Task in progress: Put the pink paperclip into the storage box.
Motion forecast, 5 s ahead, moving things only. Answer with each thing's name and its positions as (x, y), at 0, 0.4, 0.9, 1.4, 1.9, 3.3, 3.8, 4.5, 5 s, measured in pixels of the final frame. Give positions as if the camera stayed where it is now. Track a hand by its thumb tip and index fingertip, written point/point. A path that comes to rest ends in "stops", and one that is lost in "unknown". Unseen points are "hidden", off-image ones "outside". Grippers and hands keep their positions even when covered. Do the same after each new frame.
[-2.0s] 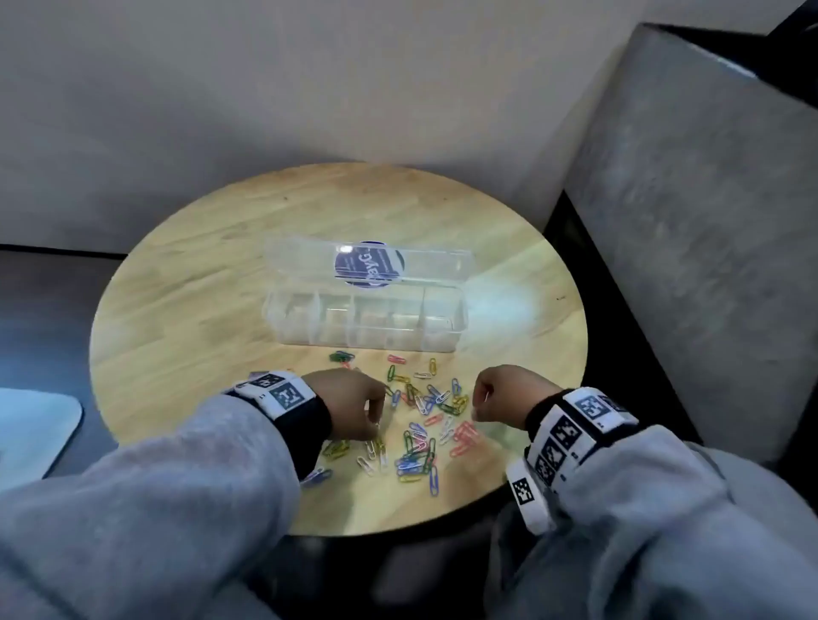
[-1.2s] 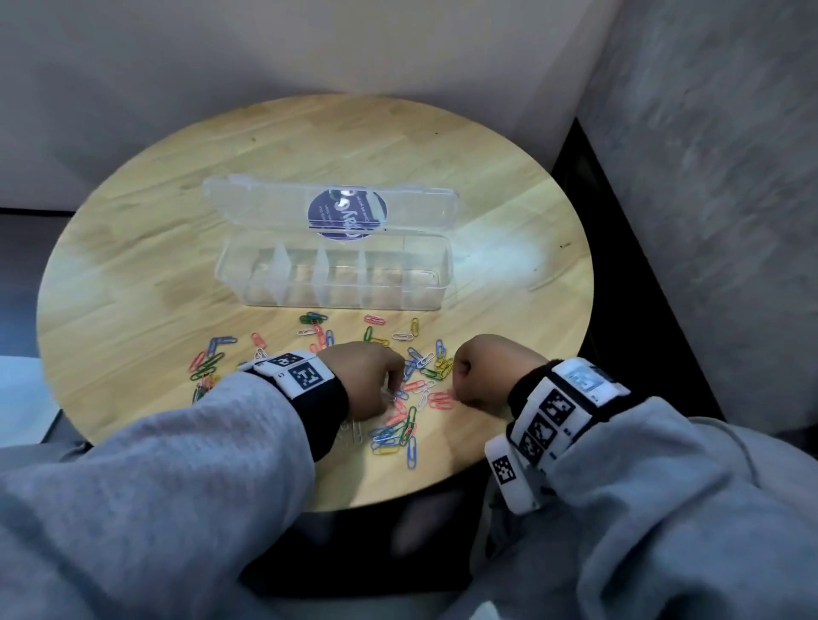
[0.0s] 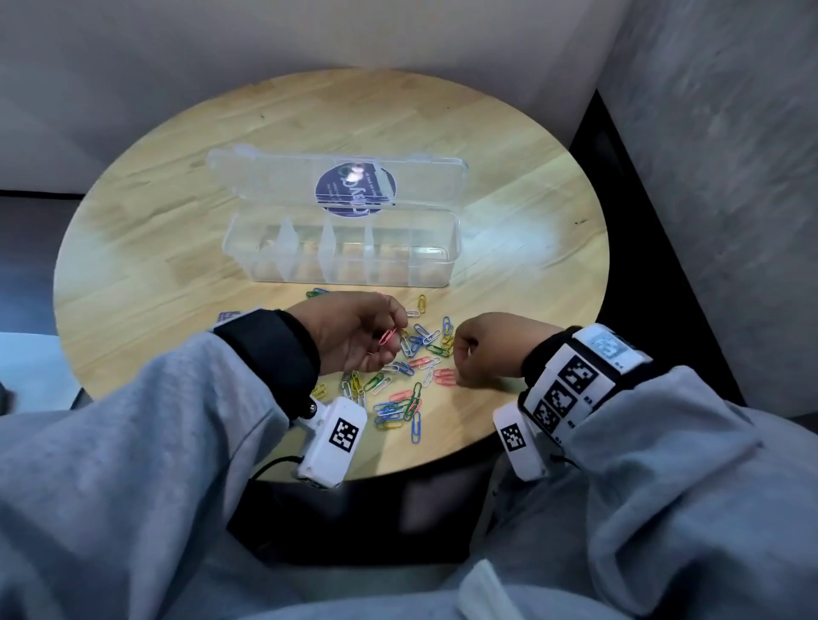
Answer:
bunch of pink paperclips: (386, 337) hidden hidden hidden (400, 355) hidden hidden hidden hidden
bunch of pink paperclips: (445, 377) (445, 377) (439, 376) (447, 351) (454, 327) hidden hidden hidden hidden
left hand: (387, 327)/(402, 326) (404, 392)/(404, 382) (399, 395)/(396, 394) (408, 361)/(409, 346) (397, 345)/(403, 341) (384, 364)/(386, 359) (407, 386)/(402, 381) (340, 294)/(333, 286) (345, 333)/(338, 344)
right hand: (467, 369)/(461, 369) (446, 374)/(446, 363) (448, 372)/(446, 372) (455, 356)/(461, 354) (460, 330)/(454, 332) (436, 355)/(425, 353) (439, 360)/(440, 359) (435, 313)/(422, 301) (402, 314)/(405, 319)

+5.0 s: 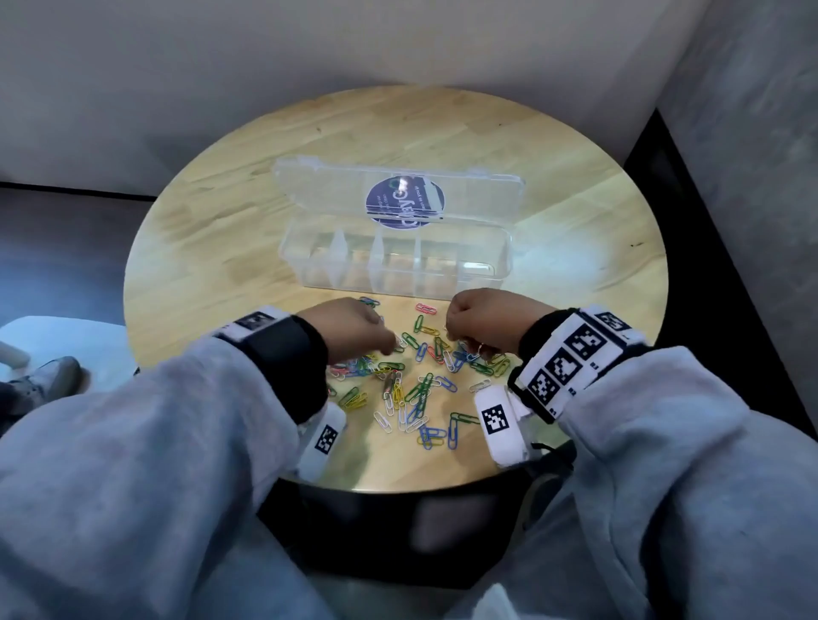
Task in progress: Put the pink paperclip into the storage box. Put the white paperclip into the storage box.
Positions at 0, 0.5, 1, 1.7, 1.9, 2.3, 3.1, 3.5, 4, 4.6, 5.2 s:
bunch of pink paperclips: hidden hidden hidden hidden (373, 304) (399, 280) (475, 270) stops
bunch of pink paperclips: hidden hidden hidden (466, 325) (481, 308) (505, 272) (483, 271) stops
left hand: (391, 343)/(384, 353) (389, 383)/(391, 372) (399, 371)/(393, 367) (392, 305)/(384, 298) (383, 296)/(369, 287) (403, 256)/(420, 251) (462, 246)/(484, 219) (461, 288)/(485, 287) (449, 309)/(462, 311) (451, 324)/(449, 325) (437, 315)/(450, 312)
right hand: (449, 328)/(452, 334) (437, 353)/(431, 345) (443, 357)/(446, 357) (454, 315)/(460, 307) (471, 298)/(459, 295) (510, 265)/(493, 253) (504, 257)/(491, 232) (511, 260)/(521, 255) (500, 340)/(480, 333) (486, 352)/(478, 347) (496, 351)/(498, 352)

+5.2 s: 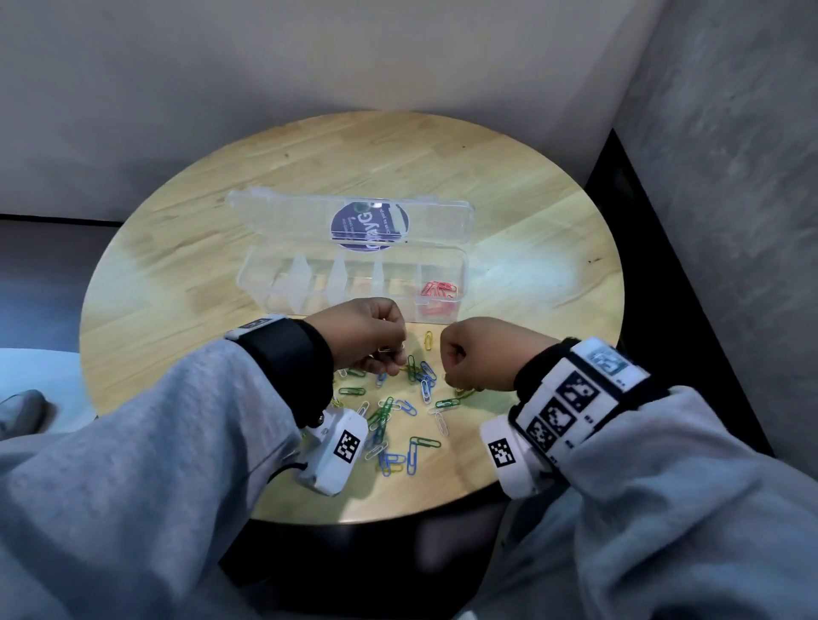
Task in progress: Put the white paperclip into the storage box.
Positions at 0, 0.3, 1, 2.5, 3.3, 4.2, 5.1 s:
left hand: (393, 340)/(403, 337) (402, 356)/(430, 368) (420, 389)/(425, 383) (395, 390)/(402, 386) (387, 403)/(391, 402) (329, 371)/(319, 374) (332, 448)/(339, 435)
right hand: (452, 374)/(453, 376) (484, 370)/(469, 387) (443, 409)/(434, 406) (442, 411)/(447, 412) (447, 394)/(457, 389) (395, 401)/(405, 396) (383, 445)/(373, 421)

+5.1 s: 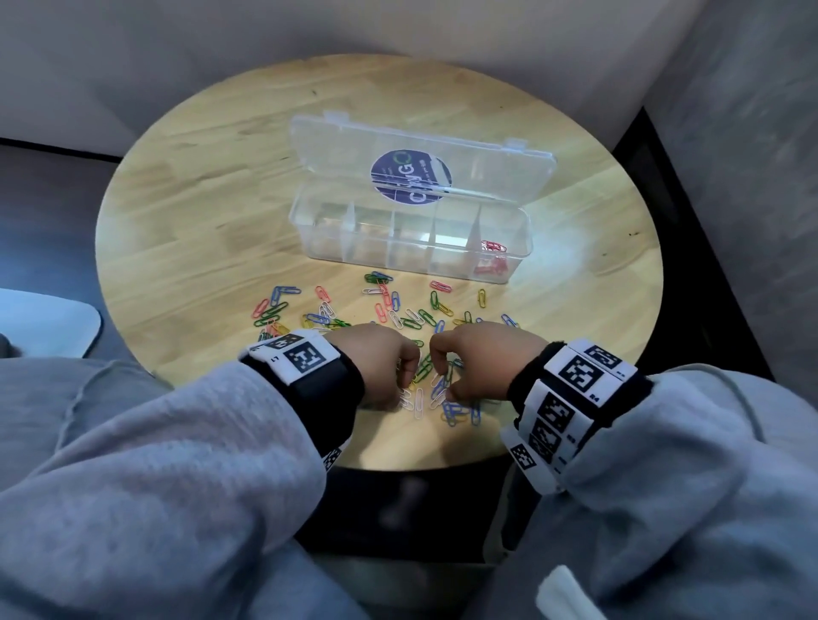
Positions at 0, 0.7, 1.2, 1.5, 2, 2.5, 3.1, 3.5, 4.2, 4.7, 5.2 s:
bunch of white paperclips: hidden hidden hidden hidden hidden hidden (358, 316) (349, 309) hidden hidden (372, 294)
bunch of white paperclips: hidden hidden hidden hidden hidden (481, 365) hidden hidden (500, 313) (509, 309) (494, 284)
left hand: (396, 396)/(404, 383) (392, 393)/(399, 386) (394, 395)/(400, 388) (395, 395)/(397, 391) (395, 394)/(397, 392) (402, 333)/(390, 327) (384, 308)/(408, 300) (371, 295)/(389, 300) (403, 336)/(406, 342) (421, 365)/(412, 363) (413, 288)/(409, 273)
right hand: (447, 395)/(436, 371) (449, 381)/(452, 367) (451, 383)/(465, 376) (456, 375)/(472, 367) (461, 361)/(474, 349) (461, 360)/(457, 365) (446, 396)/(438, 394) (426, 403)/(407, 392) (476, 343)/(487, 338) (498, 298)/(496, 301) (507, 272)/(495, 265)

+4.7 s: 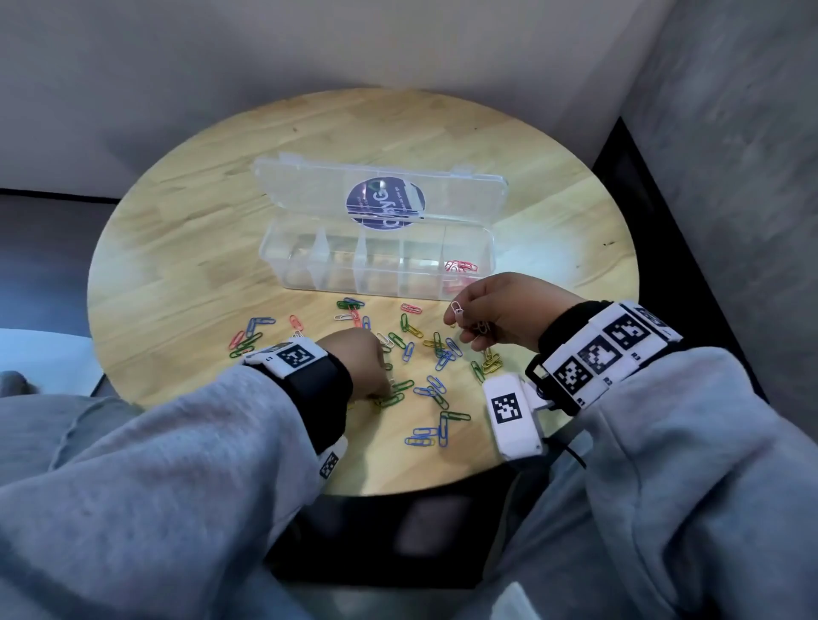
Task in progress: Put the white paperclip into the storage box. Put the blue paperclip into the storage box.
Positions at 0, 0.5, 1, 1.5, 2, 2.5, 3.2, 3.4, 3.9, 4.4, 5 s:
bunch of white paperclips: hidden (343, 320) (377, 258) (418, 266) stops
bunch of white paperclips: (479, 327) (461, 304) (442, 255) (426, 267) stops
bunch of blue paperclips: hidden hidden hidden hidden (447, 355) (447, 355) (447, 355) (452, 357) (442, 324) (389, 299) hidden
left hand: (389, 389)/(381, 386) (372, 315)/(363, 302) (393, 209)/(404, 229) (408, 187)/(423, 210) (388, 324)/(397, 317) (424, 343)/(433, 334) (450, 360)/(451, 344) (444, 360)/(448, 352) (439, 334)/(434, 330) (383, 292)/(396, 293) (396, 324)/(394, 332)
right hand: (457, 319)/(451, 323) (463, 293)/(447, 289) (451, 242)/(432, 234) (438, 228)/(430, 221) (492, 313)/(492, 317) (487, 343)/(498, 341) (491, 344)/(492, 345) (493, 333)/(496, 331) (486, 329)/(479, 337) (430, 385)/(456, 375) (433, 385)/(436, 382)

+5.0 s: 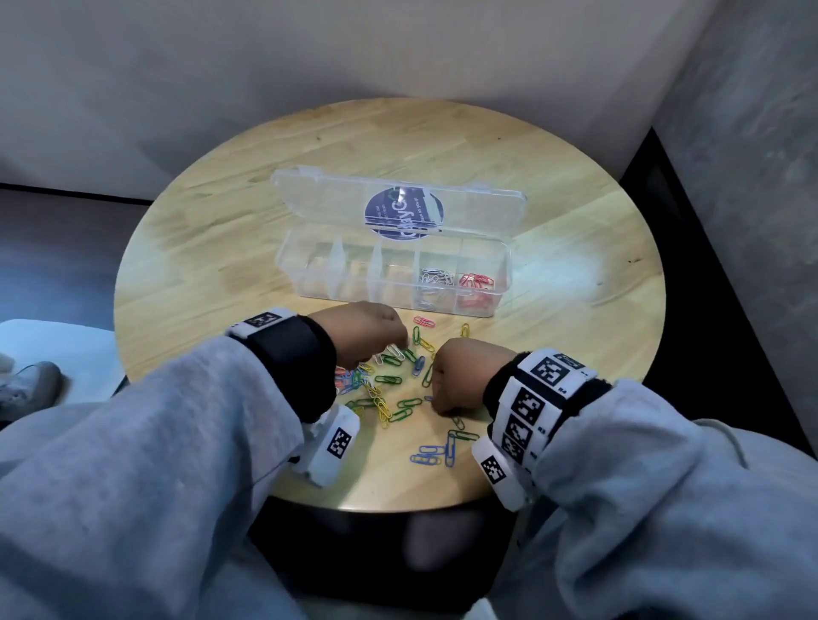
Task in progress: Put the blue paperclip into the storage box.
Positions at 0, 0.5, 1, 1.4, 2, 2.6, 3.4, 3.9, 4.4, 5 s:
left hand: (406, 339)/(404, 347) (427, 459)/(430, 437) (422, 431)/(415, 420) (418, 391)/(407, 379) (387, 356)/(407, 364) (413, 431)/(419, 416) (412, 386)/(407, 370) (416, 374)/(423, 372) (412, 406)/(430, 400) (408, 419)/(422, 413)
right hand: (442, 402)/(446, 399) (475, 363)/(485, 363) (496, 350)/(484, 351) (489, 362)/(485, 365) (478, 382)/(464, 397) (453, 454)/(443, 447) (480, 344)/(475, 334) (483, 339)/(476, 340) (450, 359)/(455, 352) (439, 360)/(429, 359)

